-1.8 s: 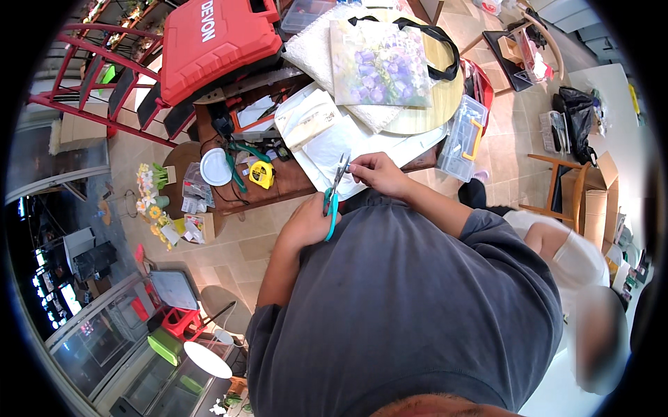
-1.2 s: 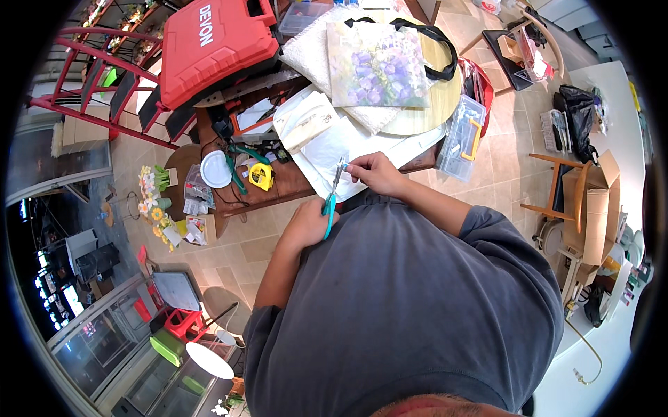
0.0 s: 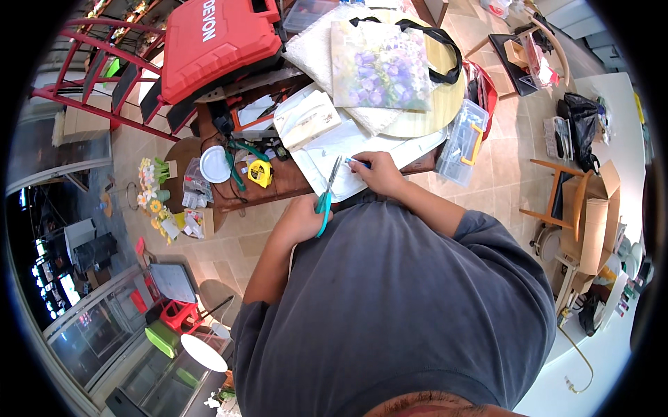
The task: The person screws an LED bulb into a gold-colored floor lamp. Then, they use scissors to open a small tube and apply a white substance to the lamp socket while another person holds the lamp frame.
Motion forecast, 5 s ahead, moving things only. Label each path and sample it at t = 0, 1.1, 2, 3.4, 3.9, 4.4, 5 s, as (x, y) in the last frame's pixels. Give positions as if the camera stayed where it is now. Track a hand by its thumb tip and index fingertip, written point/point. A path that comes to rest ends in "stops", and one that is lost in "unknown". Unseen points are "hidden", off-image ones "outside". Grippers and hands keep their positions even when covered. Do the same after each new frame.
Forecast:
teal-handled scissors: (327, 194) (371, 169) hidden hidden hidden hidden hidden
small blue and white glue tube: (355, 163) (467, 177) (537, 343) (552, 374) (560, 381) (562, 387) (564, 384)
left hand: (329, 214)/(323, 211) (415, 211)/(419, 192) (554, 275)/(552, 274) (564, 380)/(566, 381) (562, 382)/(562, 385) (565, 380)/(567, 380) (567, 379)/(570, 378)
right hand: (352, 165)/(352, 163) (471, 186)/(459, 179) (537, 345)/(541, 337) (553, 374)/(552, 373) (561, 380)/(559, 382) stops

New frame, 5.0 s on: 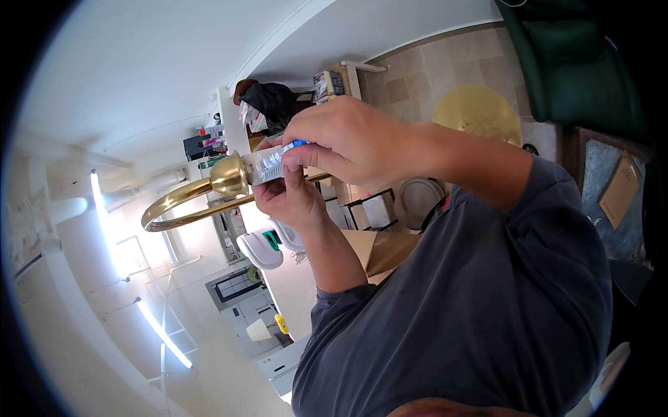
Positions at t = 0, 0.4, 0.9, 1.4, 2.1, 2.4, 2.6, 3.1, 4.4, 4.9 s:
small blue and white glue tube: (285, 150) (284, 150) (288, 152) (291, 156) (402, 104) (420, 116) (421, 112) (450, 103) hidden hidden
left hand: (290, 159)/(264, 147) (288, 154)/(257, 145) (288, 154)/(251, 144) (287, 158)/(249, 146) (277, 199)/(245, 162) (271, 205)/(232, 173) (267, 205)/(231, 178) (272, 205)/(236, 180) (252, 284)/(233, 244) unknown
right hand: (297, 162)/(294, 149) (296, 157)/(296, 148) (298, 159)/(295, 147) (303, 161)/(298, 146) (407, 106)/(396, 101) (426, 117)/(416, 112) (427, 114)/(419, 112) (459, 110)/(450, 105) unknown

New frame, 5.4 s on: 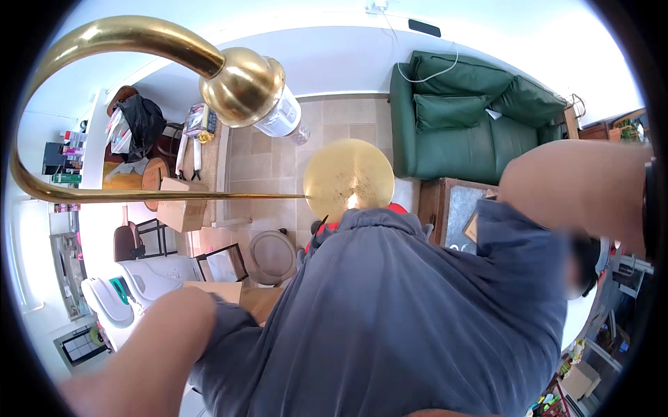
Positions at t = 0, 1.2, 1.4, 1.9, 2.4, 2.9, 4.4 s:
small blue and white glue tube: hidden (309, 97) (306, 98) (308, 93) (331, 68) (312, 129) (336, 112)

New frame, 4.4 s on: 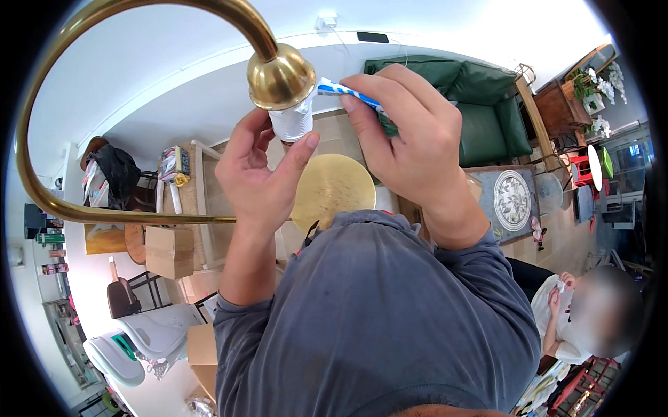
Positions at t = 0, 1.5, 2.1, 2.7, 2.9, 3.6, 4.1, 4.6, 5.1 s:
small blue and white glue tube: (348, 94) (431, 202) (313, 312) (191, 393) (120, 322) (228, 140) (249, 123) (224, 128) (263, 110)
left hand: (311, 136)/(275, 101) (131, 141)/(144, 129) (212, 85)/(225, 83) (292, 112)/(311, 113) (286, 135)/(298, 139) (303, 119)/(357, 133) (311, 134)/(347, 150) (293, 139)/(342, 165) (314, 162)/(343, 174)
right hand: (354, 96)/(351, 83) (432, 218)/(436, 188) (293, 309)/(327, 313) (185, 371)/(193, 392) (119, 313)/(118, 328) (227, 139)/(228, 141) (253, 117)/(249, 127) (233, 123)/(227, 129) (266, 104)/(266, 115)

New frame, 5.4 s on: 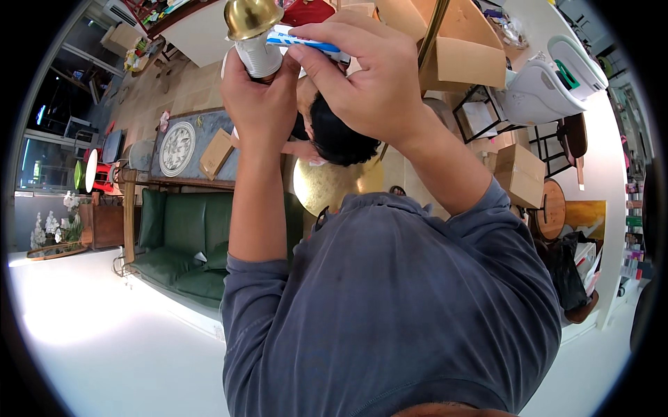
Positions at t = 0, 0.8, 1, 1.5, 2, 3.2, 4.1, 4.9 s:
small blue and white glue tube: (305, 44) (319, 38) (317, 42) (326, 41) (328, 46) (332, 57) (345, 80) (347, 67)
left hand: (295, 49)/(273, 44) (304, 47)/(281, 40) (298, 48)/(276, 38) (303, 49)/(285, 38) (304, 49)/(287, 37) (301, 61)/(274, 40) (320, 65)/(299, 40) (326, 62)/(312, 47)
right hand: (302, 51)/(298, 34) (312, 41)/(312, 29) (306, 44)/(305, 29) (307, 41)/(312, 25) (307, 37)/(312, 23) (317, 61)/(325, 43) (332, 85)/(340, 60) (330, 62)/(345, 51)

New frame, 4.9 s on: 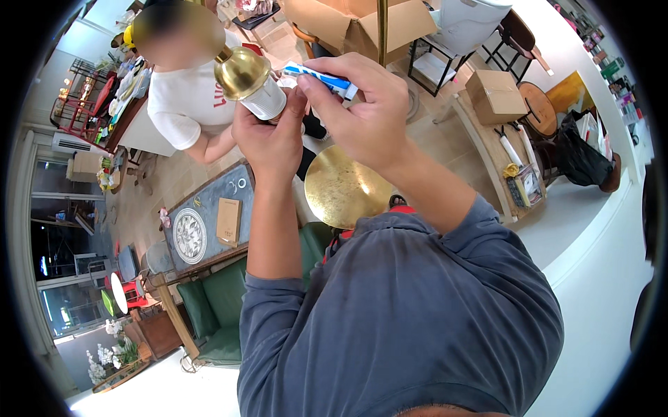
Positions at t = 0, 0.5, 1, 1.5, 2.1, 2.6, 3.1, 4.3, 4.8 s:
small blue and white glue tube: (320, 79) (298, 121) (287, 111) (290, 112) (297, 114) (294, 112) (295, 114) (316, 106) (311, 88)
left hand: (297, 86)/(278, 79) (301, 93)/(278, 73) (300, 94)/(278, 83) (303, 92)/(281, 80) (303, 92)/(277, 81) (302, 90)/(281, 78) (301, 93)/(274, 75) (302, 96)/(278, 79) (306, 99)/(282, 81)
right hand: (305, 82)/(312, 68) (289, 114)/(291, 98) (293, 112)/(281, 96) (296, 111)/(280, 97) (295, 108)/(278, 92) (291, 104)/(276, 87) (292, 103)/(279, 88) (306, 111)/(306, 86) (303, 95)/(311, 74)

